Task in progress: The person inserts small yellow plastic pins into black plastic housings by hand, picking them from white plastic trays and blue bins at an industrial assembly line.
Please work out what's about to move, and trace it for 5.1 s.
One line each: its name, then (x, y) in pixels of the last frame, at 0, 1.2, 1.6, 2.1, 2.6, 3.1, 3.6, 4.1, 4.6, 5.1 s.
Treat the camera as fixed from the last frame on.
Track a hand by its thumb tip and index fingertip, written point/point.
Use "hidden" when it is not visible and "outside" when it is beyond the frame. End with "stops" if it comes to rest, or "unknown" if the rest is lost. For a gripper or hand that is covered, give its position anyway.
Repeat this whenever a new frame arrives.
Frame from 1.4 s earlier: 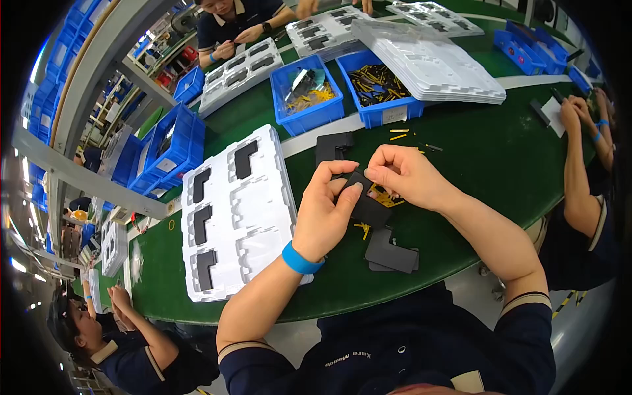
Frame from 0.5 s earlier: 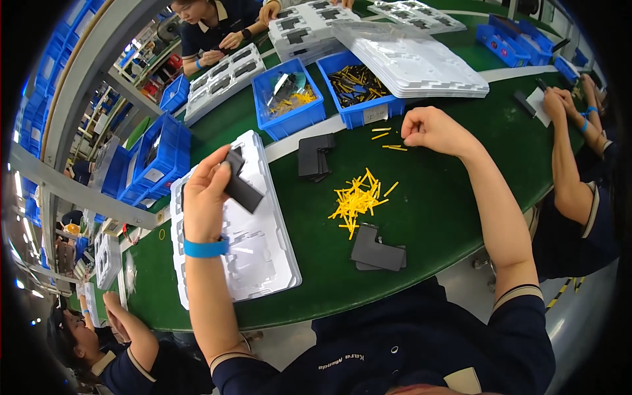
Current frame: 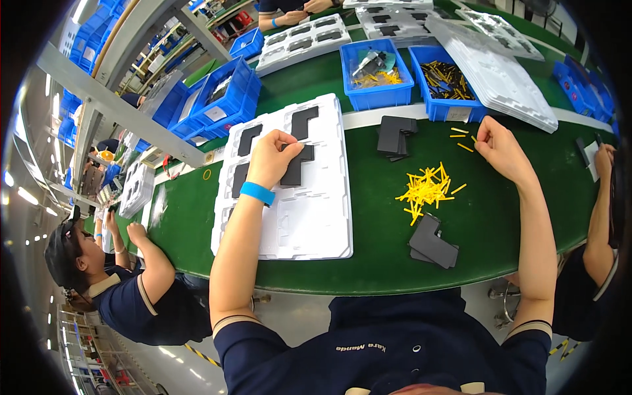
black L-shaped plastic housing: (432, 244) (432, 244) (432, 244) (432, 244) (435, 237) (421, 178) stops
left hand: (299, 147)/(293, 145) (426, 180)/(420, 175) (423, 180)/(419, 180) (428, 242)/(442, 199) (422, 232)/(436, 205) (412, 165)/(408, 157) (415, 169)/(409, 160) (414, 171)/(410, 160) (415, 173)/(415, 154) (412, 165)/(413, 146)
right hand: (480, 147)/(485, 142) (436, 180)/(438, 174) (439, 181)/(441, 175) (440, 150)/(432, 139) (439, 157)/(435, 148) (429, 151)/(426, 148) (426, 155)/(425, 153) (426, 155)/(424, 155) (426, 156)/(428, 163) (428, 151)/(428, 161)

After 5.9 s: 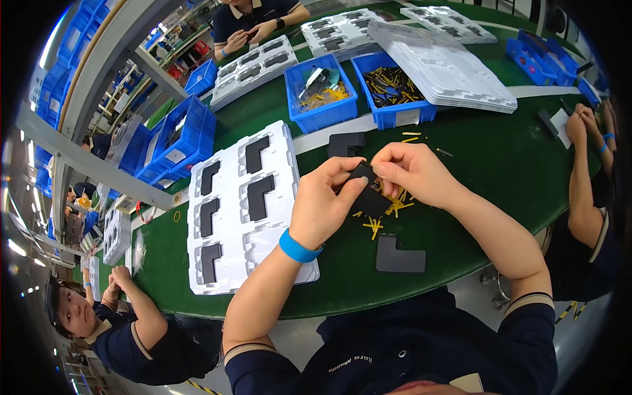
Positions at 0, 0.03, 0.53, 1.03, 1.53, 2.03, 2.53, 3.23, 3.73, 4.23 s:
black L-shaped plastic housing: (368, 195) (368, 194) (371, 197) (372, 199) (369, 193) (365, 196) (368, 199) (288, 213) (263, 251) (267, 249)
left hand: (362, 188)/(361, 169) (361, 185)/(359, 168) (364, 186)/(359, 169) (367, 187)/(361, 169) (358, 178)/(354, 157) (357, 177)/(357, 155) (361, 183)/(361, 154) (272, 198)/(278, 179) (261, 236)/(260, 227) (272, 238)/(264, 231)
right hand: (375, 169)/(377, 175) (374, 168)/(375, 175) (374, 167)/(376, 172) (373, 168)/(378, 176) (379, 157)/(376, 165) (380, 174)/(377, 168) (377, 166)/(375, 172) (424, 148)/(426, 145) (414, 142)/(414, 141) (406, 159)/(401, 161)

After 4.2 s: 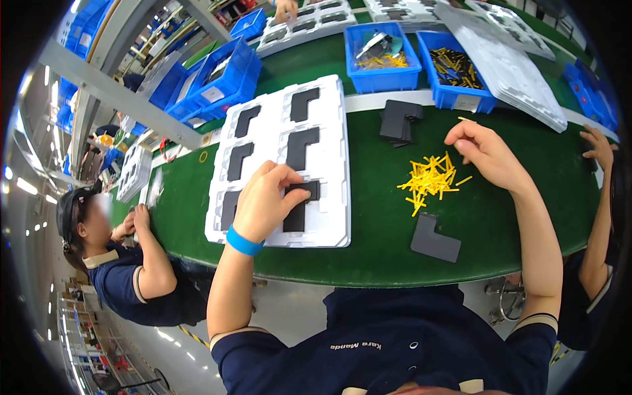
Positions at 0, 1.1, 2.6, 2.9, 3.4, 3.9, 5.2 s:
white plastic tray: (504, 67) (504, 67) (504, 67) (493, 60) (491, 45) (494, 59) (494, 50)
left hand: (305, 196)/(297, 186) (419, 182)/(415, 178) (419, 181)/(416, 179) (421, 182)/(418, 180) (417, 180)/(422, 172) (419, 186)/(425, 175) (416, 184)/(422, 178)
right hand: (458, 145)/(452, 146) (432, 184)/(435, 178) (530, 106)/(528, 96) (525, 110)/(526, 97) (536, 94)/(537, 82) (528, 115)/(528, 98) (538, 95)/(536, 82)

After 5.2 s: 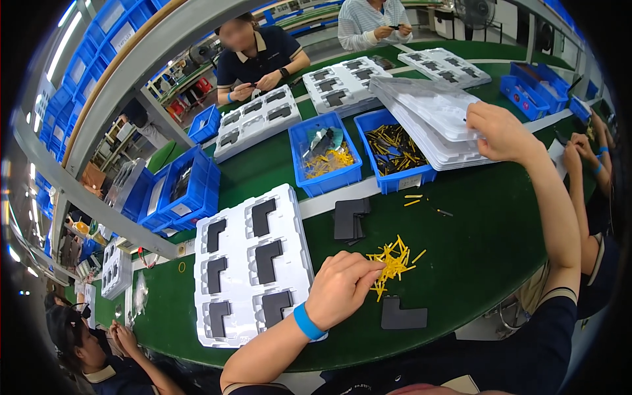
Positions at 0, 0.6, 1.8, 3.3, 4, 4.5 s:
black L-shaped plastic housing: (401, 316) (401, 316) (401, 316) (401, 316) (401, 316) (386, 287)
white plastic tray: (431, 107) (399, 113) (227, 277) (254, 274) (254, 268) (254, 268)
left hand: (375, 272)/(379, 264) (348, 258)/(339, 217) (183, 319)/(188, 302) (208, 296)/(201, 279) (390, 328)/(397, 291) (374, 292)/(375, 277)
right hand: (479, 140)/(474, 129) (461, 174)/(460, 166) (436, 211)/(432, 197) (427, 221)/(427, 214) (399, 228)/(399, 224) (395, 230)/(393, 226)

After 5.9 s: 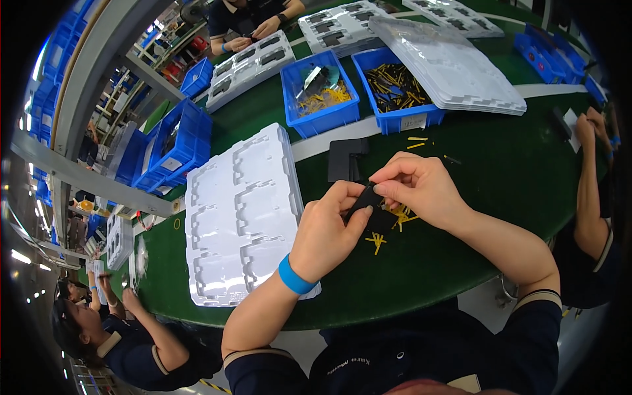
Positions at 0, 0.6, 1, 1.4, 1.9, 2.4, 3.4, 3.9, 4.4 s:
black L-shaped plastic housing: (372, 207) (375, 211) (376, 214) (378, 222) (371, 209) (375, 215) (371, 217) (369, 210) (323, 215)
left hand: (364, 211)/(360, 198) (365, 214)/(363, 188) (366, 215)/(367, 179) (368, 219)/(374, 181) (363, 207)/(357, 170) (368, 214)/(367, 182) (360, 206)/(366, 171) (354, 204)/(353, 168) (317, 202)/(317, 170)
right hand: (378, 188)/(374, 183) (377, 189)/(379, 189) (378, 186)/(379, 188) (386, 193)/(389, 198) (382, 176)/(380, 186) (380, 186)/(385, 192) (386, 197)/(380, 185) (383, 179)/(386, 188) (384, 187)/(382, 185)

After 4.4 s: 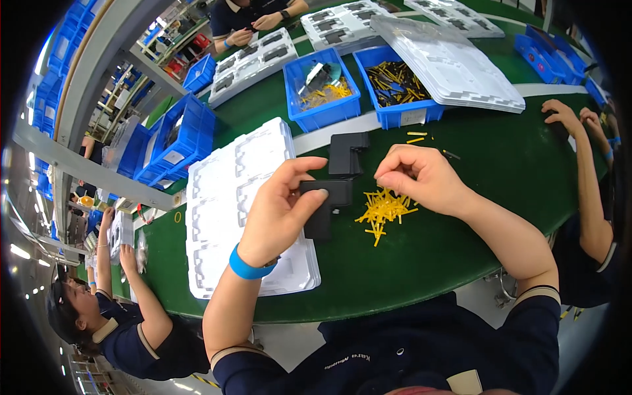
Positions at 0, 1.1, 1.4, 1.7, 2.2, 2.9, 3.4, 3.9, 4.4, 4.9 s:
black L-shaped plastic housing: (323, 203) (338, 212) (247, 167) (205, 180) (210, 176) (208, 178) stops
stack of black plastic housings: hidden (540, 132) (540, 132) (540, 132) (540, 132) (546, 135) (500, 186) (403, 258) stops
black L-shaped plastic housing: hidden hidden hidden hidden hidden hidden hidden (400, 250) (378, 209) (368, 196)
small yellow pin: (416, 140) (416, 140) (416, 140) (416, 140) (416, 140) (416, 140) (416, 140) (416, 140) (412, 141) (405, 157)
left hand: (317, 193)/(318, 161) (341, 209)/(343, 177) (240, 161)/(237, 151) (200, 167)/(196, 164) (201, 172)/(199, 171) (276, 186)/(280, 179) (366, 263)/(375, 252) (383, 274)/(382, 225) (373, 208)/(369, 188) (362, 189)/(372, 178)
right hand: (383, 179)/(381, 177) (385, 189)/(387, 186) (404, 176)/(396, 173) (398, 188)/(379, 172) (400, 190)/(391, 181) (539, 146)/(556, 128) (497, 214)/(506, 165) (430, 250)/(418, 201) (426, 160)/(427, 155) (404, 163)/(393, 160)

